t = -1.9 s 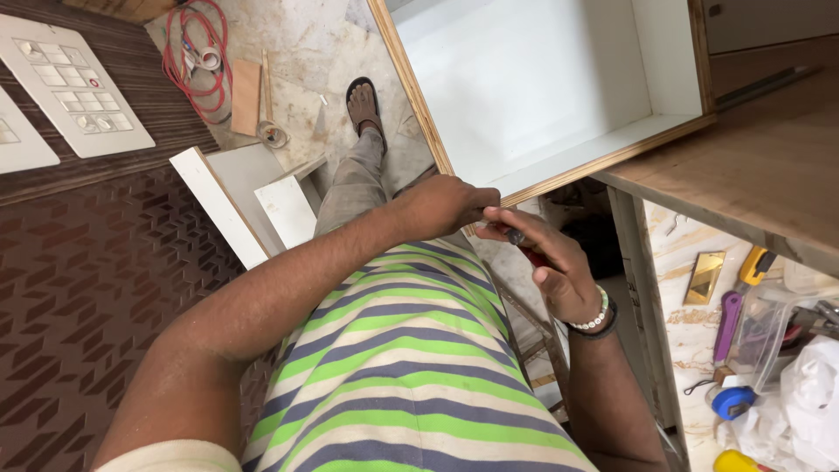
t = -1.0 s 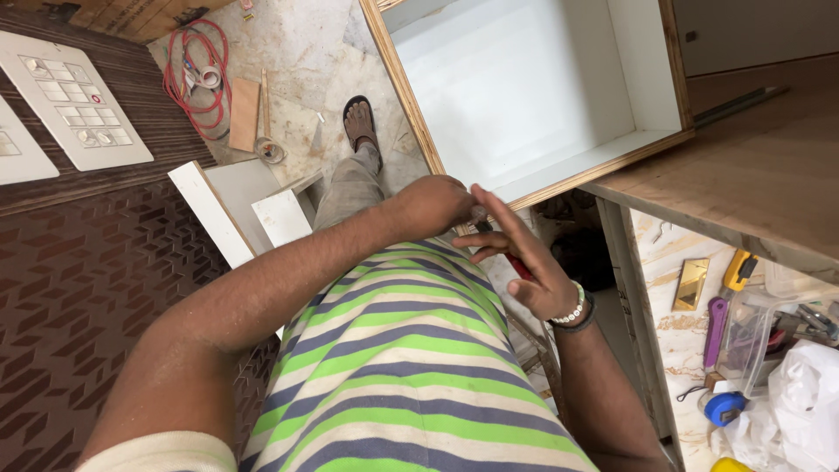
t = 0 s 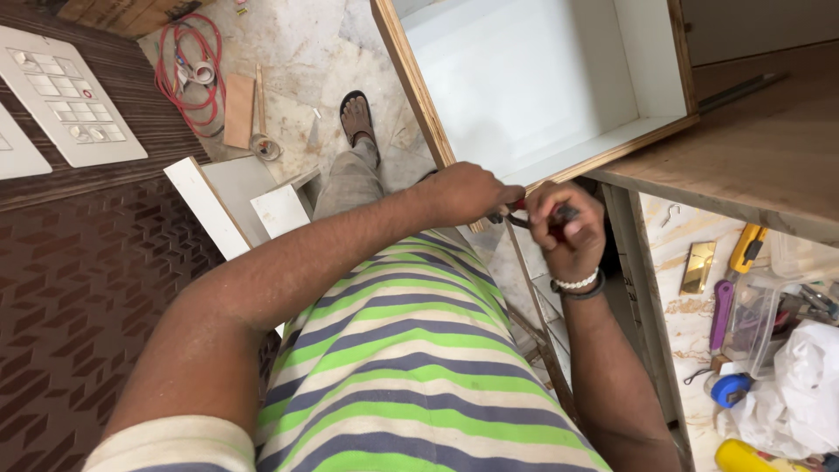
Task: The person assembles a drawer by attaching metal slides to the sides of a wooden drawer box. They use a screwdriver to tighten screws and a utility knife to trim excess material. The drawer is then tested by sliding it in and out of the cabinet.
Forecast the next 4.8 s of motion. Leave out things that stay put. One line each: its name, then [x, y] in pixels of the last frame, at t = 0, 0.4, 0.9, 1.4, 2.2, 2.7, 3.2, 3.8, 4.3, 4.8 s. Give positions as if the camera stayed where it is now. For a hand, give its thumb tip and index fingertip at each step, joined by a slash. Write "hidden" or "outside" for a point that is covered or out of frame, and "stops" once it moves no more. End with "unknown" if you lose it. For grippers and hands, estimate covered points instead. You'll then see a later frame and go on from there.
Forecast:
red-handled pincers: [527, 218] [516, 218] [497, 217] [510, 218] [527, 219] [583, 259] [695, 306] [720, 297] stops
small gold rectangular plate: [697, 267] [697, 267] [697, 267] [697, 267] [697, 267] [697, 267] [687, 354] [520, 244] [647, 282] [736, 330]
left hand: [497, 204]/[510, 194] [489, 208]/[489, 208] [482, 209]/[493, 205] [502, 213]/[505, 198] [498, 211]/[507, 212] [550, 249]/[549, 245] [677, 292]/[672, 281] [520, 217]/[510, 205] [508, 227]/[514, 200] [500, 233]/[493, 203]
right hand: [577, 220]/[542, 210] [552, 260]/[518, 189] [531, 258]/[501, 190] [553, 221]/[528, 215] [550, 237]/[523, 218] [707, 286]/[686, 257] [703, 346]/[696, 356] [516, 243]/[508, 244] [618, 286]/[621, 282] [757, 370]/[771, 367]

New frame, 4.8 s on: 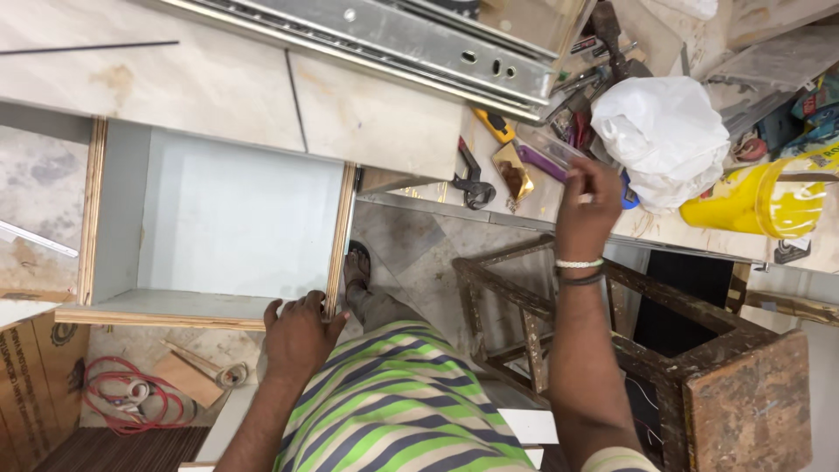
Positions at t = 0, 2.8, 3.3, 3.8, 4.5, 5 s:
thin metal screwdriver: hidden [614, 113] [400, 255] [406, 266] [390, 298] [371, 315]
left hand: [345, 314]/[321, 302] [335, 281]/[321, 273] [390, 318]/[393, 308] [362, 309]/[378, 306] [336, 320]/[325, 299] [343, 342]/[329, 299]
right hand: [575, 170]/[576, 159] [625, 96]/[633, 82] [415, 221]/[407, 214] [412, 255]/[407, 256] [413, 313]/[388, 295] [389, 324]/[371, 312]

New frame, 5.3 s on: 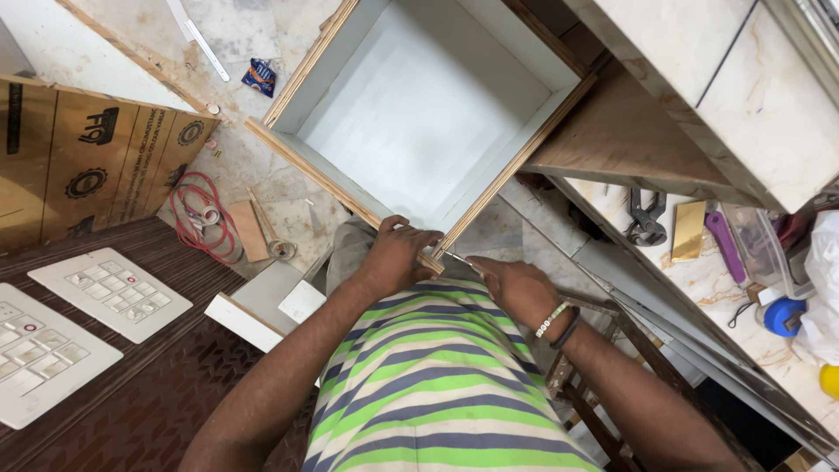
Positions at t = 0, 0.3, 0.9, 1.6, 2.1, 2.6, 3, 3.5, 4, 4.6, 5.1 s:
thin metal screwdriver: [463, 261] [460, 264] [633, 223] [624, 253] [547, 301] [674, 263] [772, 233] hidden hidden [760, 195] [760, 195]
yellow utility knife: [735, 162] [735, 162] [735, 162] [735, 162] [735, 162] [735, 162] [735, 162] [735, 162] [735, 162] [735, 165] [804, 253]
left hand: [434, 279]/[441, 236] [429, 279]/[434, 227] [433, 263]/[430, 236] [441, 246]/[425, 231] [449, 239]/[437, 232] [442, 241]/[426, 235] [439, 240]/[417, 237] [444, 220]/[428, 217] [442, 215]/[424, 207] [445, 217]/[425, 208] [447, 217]/[434, 198]
right hand: [486, 274]/[471, 256] [475, 267]/[460, 257] [628, 254]/[604, 232] [569, 258]/[566, 231] [505, 301]/[506, 274] [578, 265]/[593, 232] [643, 244]/[658, 212] [682, 150]/[690, 131] [680, 152]/[694, 139] [698, 160]/[731, 150] [800, 249]/[822, 235]

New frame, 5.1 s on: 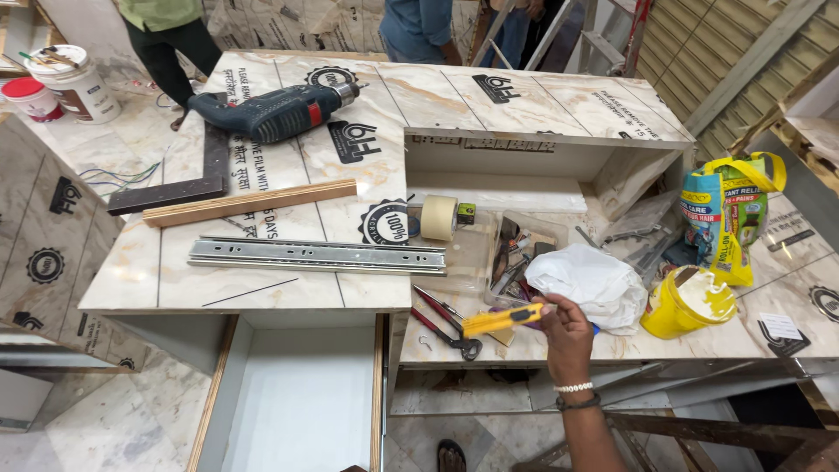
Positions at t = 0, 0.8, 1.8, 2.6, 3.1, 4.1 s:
yellow utility knife: [503, 319] [421, 428] [417, 428] [434, 460] stops
left hand: [396, 465]/[380, 459] [427, 446]/[427, 445] [423, 446]/[421, 441] [398, 437]/[400, 432] [396, 431]/[402, 432] [398, 429]/[401, 431]
right hand: [545, 309]/[546, 296] [438, 391]/[429, 384] [418, 414]/[404, 413] [423, 439]/[417, 456] [423, 438]/[412, 456] [415, 448]/[414, 456]

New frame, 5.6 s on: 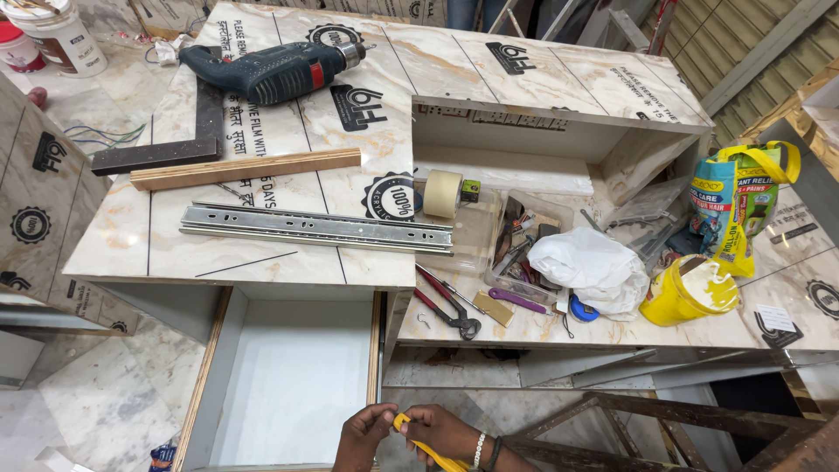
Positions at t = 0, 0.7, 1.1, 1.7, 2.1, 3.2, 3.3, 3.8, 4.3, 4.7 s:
yellow utility knife: [426, 444] [430, 447] [440, 455] [399, 458] [393, 461] hidden hidden hidden hidden hidden
left hand: [390, 413]/[395, 410] [377, 417]/[378, 413] [381, 455]/[365, 427] outside outside outside/[368, 471] outside/[367, 471] outside/[368, 469] outside/[369, 471] outside/[375, 469]
right hand: [403, 426]/[402, 435] [410, 430]/[397, 418] [415, 440]/[407, 428] [392, 455]/[397, 465] [390, 458]/[397, 470] [388, 451]/[392, 459] [389, 454]/[394, 464] [384, 455]/[386, 462] [387, 453]/[391, 466] [392, 457]/[391, 457]

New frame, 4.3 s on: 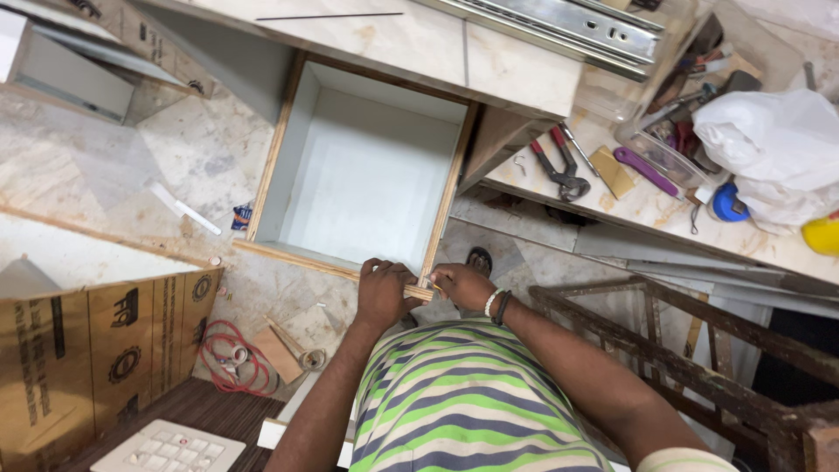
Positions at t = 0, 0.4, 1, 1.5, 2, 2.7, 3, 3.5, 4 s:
yellow utility knife: hidden hidden [599, 129] [523, 137] stops
left hand: [423, 303]/[414, 285] [430, 302]/[420, 286] [434, 282]/[413, 287] [432, 271]/[412, 258] [456, 266]/[413, 231] [448, 269]/[408, 230] [449, 263]/[408, 229] [451, 249]/[411, 213] [463, 259]/[424, 226]
right hand: [434, 275]/[435, 286] [438, 281]/[437, 279] [610, 96]/[617, 82] [764, 127]/[772, 114] outside outside outside [746, 108]/[778, 104] [792, 80]/[792, 84]

